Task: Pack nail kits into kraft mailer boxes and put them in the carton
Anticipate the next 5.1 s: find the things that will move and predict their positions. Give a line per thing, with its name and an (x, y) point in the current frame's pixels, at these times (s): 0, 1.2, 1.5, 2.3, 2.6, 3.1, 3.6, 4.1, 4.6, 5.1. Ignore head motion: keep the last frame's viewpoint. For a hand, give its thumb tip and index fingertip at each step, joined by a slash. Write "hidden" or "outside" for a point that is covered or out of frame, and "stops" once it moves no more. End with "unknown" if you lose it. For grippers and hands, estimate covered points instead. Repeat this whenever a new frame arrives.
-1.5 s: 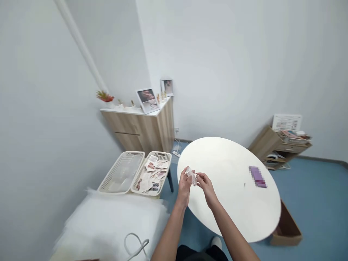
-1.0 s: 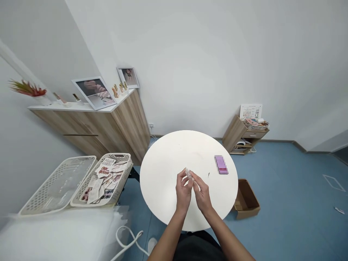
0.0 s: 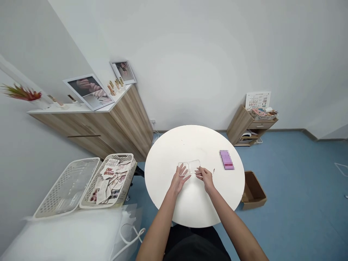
clear plastic hinged case: (189, 167) (181, 179) (181, 179) (181, 179) (181, 179) (185, 176) (187, 175) (183, 176) stops
card of red press-on nails: hidden hidden hidden (89, 200) (118, 186) (173, 179) (181, 177) (182, 178) (183, 176) hidden
left hand: (178, 166)/(183, 164) (118, 198)/(113, 191) (118, 199)/(116, 193) (88, 204)/(90, 200) (117, 185)/(119, 183) (172, 179)/(169, 175) (179, 179)/(177, 174) (178, 183)/(177, 175) (178, 194)/(182, 181) (184, 199)/(176, 180)
right hand: (200, 167)/(197, 169) (127, 171)/(127, 166) (112, 177)/(111, 171) (96, 194)/(93, 197) (122, 189)/(116, 185) (194, 176)/(193, 171) (196, 176)/(196, 174) (190, 173)/(187, 171) (188, 189)/(182, 181) (187, 181)/(183, 174)

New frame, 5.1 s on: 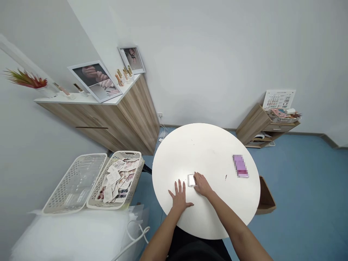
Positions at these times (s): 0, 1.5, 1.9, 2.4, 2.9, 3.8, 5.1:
clear plastic hinged case: (192, 181) (198, 166) (198, 166) (198, 166) (198, 166) (198, 166) (194, 163)
white foam wrap sheet: hidden (81, 260) outside outside outside (197, 194) (198, 184)
left hand: (192, 204)/(184, 183) outside outside outside (137, 238)/(144, 225) (203, 211)/(204, 210) unknown
right hand: (197, 186)/(193, 177) (120, 253)/(113, 252) (115, 257)/(105, 252) outside/(95, 247) (153, 194)/(145, 199) (219, 188)/(214, 184) (196, 168)/(196, 158)

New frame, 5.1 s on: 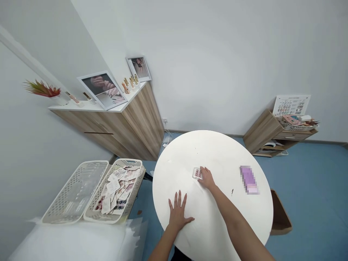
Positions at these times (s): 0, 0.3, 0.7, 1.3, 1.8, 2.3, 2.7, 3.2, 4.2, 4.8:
clear plastic hinged case: (198, 173) (209, 175) (211, 193) (198, 200) (198, 211) (197, 210) (198, 208) hidden hidden hidden
card of red press-on nails: (198, 173) (209, 175) (211, 193) hidden hidden hidden hidden hidden hidden hidden
white foam wrap sheet: (197, 207) (197, 207) (197, 207) (197, 207) (202, 215) (202, 216) (203, 210) (201, 210) (200, 206) (207, 198)
right hand: (200, 179)/(200, 168) (207, 180)/(213, 171) (207, 198)/(215, 187) (195, 204)/(204, 194) (215, 230)/(211, 227) (210, 208)/(210, 210) (209, 207)/(208, 203) (203, 214)/(197, 206) (202, 199)/(201, 194) (199, 209)/(198, 195)

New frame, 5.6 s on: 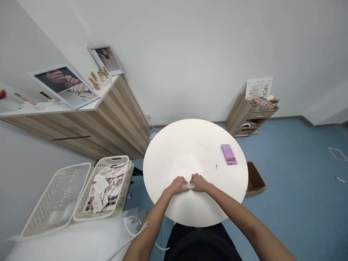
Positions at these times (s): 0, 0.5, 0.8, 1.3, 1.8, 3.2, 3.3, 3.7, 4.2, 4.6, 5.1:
white foam wrap sheet: (189, 181) (187, 173) (186, 174) (188, 172) (182, 173) (185, 170) (185, 169) (185, 168) (185, 165) (186, 165) (188, 166)
left hand: (188, 189)/(188, 185) (184, 174)/(185, 172) (183, 178)/(186, 171) (187, 190)/(189, 178) (183, 191)/(189, 179) (188, 186)/(190, 180) (189, 185)/(190, 178) (187, 184)/(190, 177) (185, 168)/(185, 166) (182, 161)/(184, 159) (174, 186)/(173, 178)
right hand: (194, 190)/(191, 185) (192, 174)/(190, 171) (191, 173)/(190, 168) (200, 177)/(203, 178) (191, 182)/(188, 180) (194, 181)/(189, 174) (192, 179)/(186, 174) (193, 175)/(186, 171) (197, 171)/(192, 164) (190, 179)/(184, 168) (191, 176)/(185, 169)

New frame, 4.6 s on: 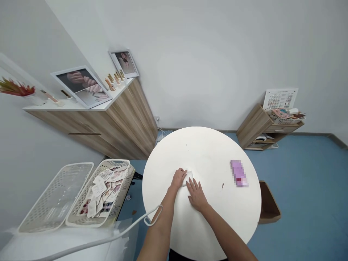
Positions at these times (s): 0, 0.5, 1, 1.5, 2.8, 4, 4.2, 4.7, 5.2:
kraft mailer box: hidden outside outside outside outside (196, 193) (196, 191) (195, 191) (193, 190)
left hand: (185, 173)/(188, 171) (172, 201)/(172, 191) outside outside outside (183, 224)/(189, 219) (182, 220)/(188, 219) (196, 218)/(202, 212) (195, 217)/(202, 213)
right hand: (191, 195)/(186, 182) (193, 192)/(187, 182) (148, 231)/(140, 222) outside outside (207, 227)/(202, 223) (208, 220)/(205, 222) (205, 214)/(205, 217) (207, 184)/(206, 181)

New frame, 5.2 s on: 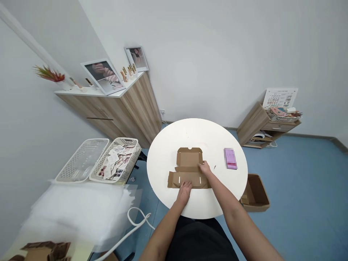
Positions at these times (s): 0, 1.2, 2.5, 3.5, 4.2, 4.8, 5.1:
left hand: (188, 188)/(193, 186) (192, 186)/(188, 167) (188, 187)/(189, 169) (189, 190)/(189, 169) (189, 189)/(189, 169) (195, 191)/(199, 170) (195, 190)/(198, 171)
right hand: (200, 164)/(200, 162) (203, 172)/(201, 173) (201, 178)/(202, 182) (197, 178)/(198, 180) unknown

